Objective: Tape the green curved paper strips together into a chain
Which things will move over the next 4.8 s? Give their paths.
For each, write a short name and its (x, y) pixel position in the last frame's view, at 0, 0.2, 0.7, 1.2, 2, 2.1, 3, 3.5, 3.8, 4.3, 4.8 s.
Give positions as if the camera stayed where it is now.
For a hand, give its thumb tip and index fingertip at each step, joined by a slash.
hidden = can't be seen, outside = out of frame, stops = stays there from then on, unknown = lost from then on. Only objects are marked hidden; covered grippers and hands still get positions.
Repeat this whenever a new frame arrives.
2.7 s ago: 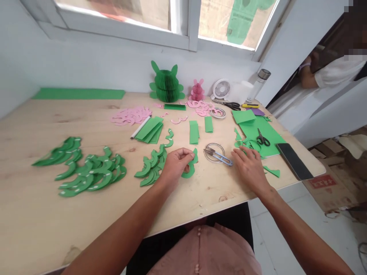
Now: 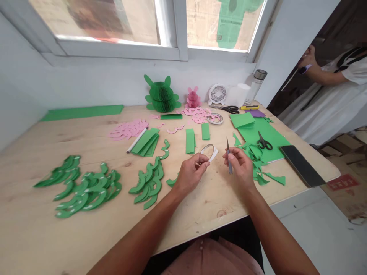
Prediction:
blue-handled thread snips: (229, 157) (226, 159) (223, 162) (219, 156) stops
left hand: (209, 164)/(209, 165) (207, 162)/(207, 162) (207, 162)/(206, 161) (207, 162)/(207, 162) (207, 162)/(206, 159) (207, 162)/(208, 156) (208, 162)/(210, 153) (209, 163)/(211, 154) stops
right hand: (229, 154)/(227, 151) (225, 156)/(222, 155) (222, 158)/(218, 159) stops

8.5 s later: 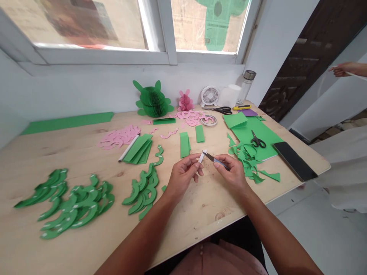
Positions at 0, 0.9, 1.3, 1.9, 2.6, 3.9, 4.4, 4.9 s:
green curved paper strip: (164, 188) (164, 188) (164, 188) hidden hidden (179, 180) (180, 185) (170, 185)
blue-handled thread snips: (214, 160) (221, 157) (220, 159) (210, 168) (208, 170) (206, 169) (207, 170) (217, 172)
thin roll of double-sided tape: (201, 157) (198, 154) (204, 161) (203, 165) stops
left hand: (202, 165)/(203, 156) (200, 165)/(204, 158) (210, 174)/(216, 170) (195, 159)/(195, 157) (192, 163)/(195, 164) (173, 186)/(174, 172) (170, 192)/(175, 174) (164, 185)/(159, 169)
right hand: (213, 164)/(213, 163) (219, 162)/(220, 155) (218, 163)/(218, 156) (209, 172)/(208, 164) (207, 175)/(205, 167) (207, 172)/(206, 167) (208, 173)/(206, 166) (200, 175)/(196, 180)

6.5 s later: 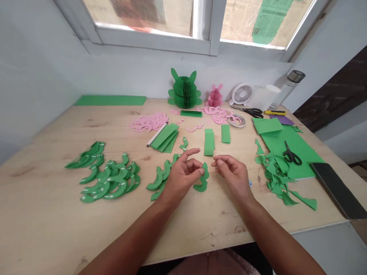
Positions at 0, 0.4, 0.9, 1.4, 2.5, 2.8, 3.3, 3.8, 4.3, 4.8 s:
green curved paper strip: (204, 180) (209, 191) (208, 192) (204, 186) (204, 185) (206, 188) (207, 188) (208, 187) (207, 186) (203, 184)
left hand: (206, 170)/(200, 151) (213, 180)/(212, 164) (214, 181)/(213, 167) (209, 176)/(207, 163) (208, 175)/(207, 170) (210, 175)/(207, 172) (210, 175)/(207, 172) (210, 175)/(208, 172) (209, 173)/(207, 173) (205, 171)/(204, 170)
right hand: (217, 161)/(212, 160) (217, 162)/(213, 161) (215, 165)/(216, 168) (214, 166)/(214, 170) (210, 171)/(209, 173) (210, 171)/(210, 174) (210, 171)/(210, 174) (211, 171)/(210, 174) (210, 171)/(210, 175) (209, 173)/(204, 173)

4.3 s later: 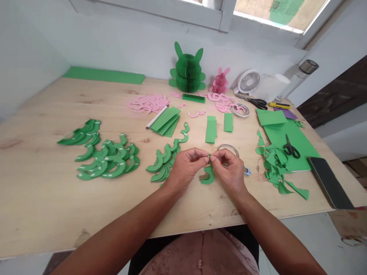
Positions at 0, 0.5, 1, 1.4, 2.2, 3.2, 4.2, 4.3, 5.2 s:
green curved paper strip: (209, 172) (205, 169) (204, 169) (204, 169) (207, 169) (212, 167) (209, 159) stops
left hand: (212, 159)/(210, 158) (208, 156)/(207, 156) (208, 156)/(205, 155) (207, 155)/(205, 155) (214, 161)/(212, 159) (216, 165)/(215, 165) (209, 157)/(207, 161) stops
right hand: (213, 158)/(212, 161) (212, 159)/(206, 158) (211, 162)/(205, 157) (214, 158)/(208, 154) (215, 155)/(215, 158) (220, 151)/(219, 155) (229, 152)/(225, 151) (229, 153)/(224, 152) (228, 157)/(226, 158)

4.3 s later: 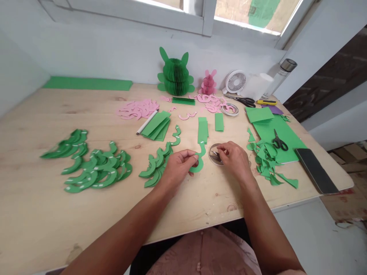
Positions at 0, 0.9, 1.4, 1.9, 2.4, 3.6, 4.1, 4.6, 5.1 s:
green curved paper strip: (200, 159) (201, 161) (201, 161) (201, 161) (202, 161) (200, 161) (202, 162) (204, 164) (207, 166)
left hand: (201, 157)/(199, 160) (202, 158)/(200, 162) (202, 159)/(201, 163) (202, 159)/(201, 163) (202, 159)/(201, 163) (201, 158)/(200, 162) (203, 160)/(200, 163) (206, 162)/(203, 166) (208, 165)/(205, 169)
right hand: (221, 151)/(216, 150) (221, 156)/(218, 156) (220, 155)/(217, 157) (219, 154)/(216, 156) (219, 154)/(216, 156) (220, 153)/(217, 155) (219, 154)/(216, 156) (219, 158)/(215, 159) (217, 157)/(215, 160)

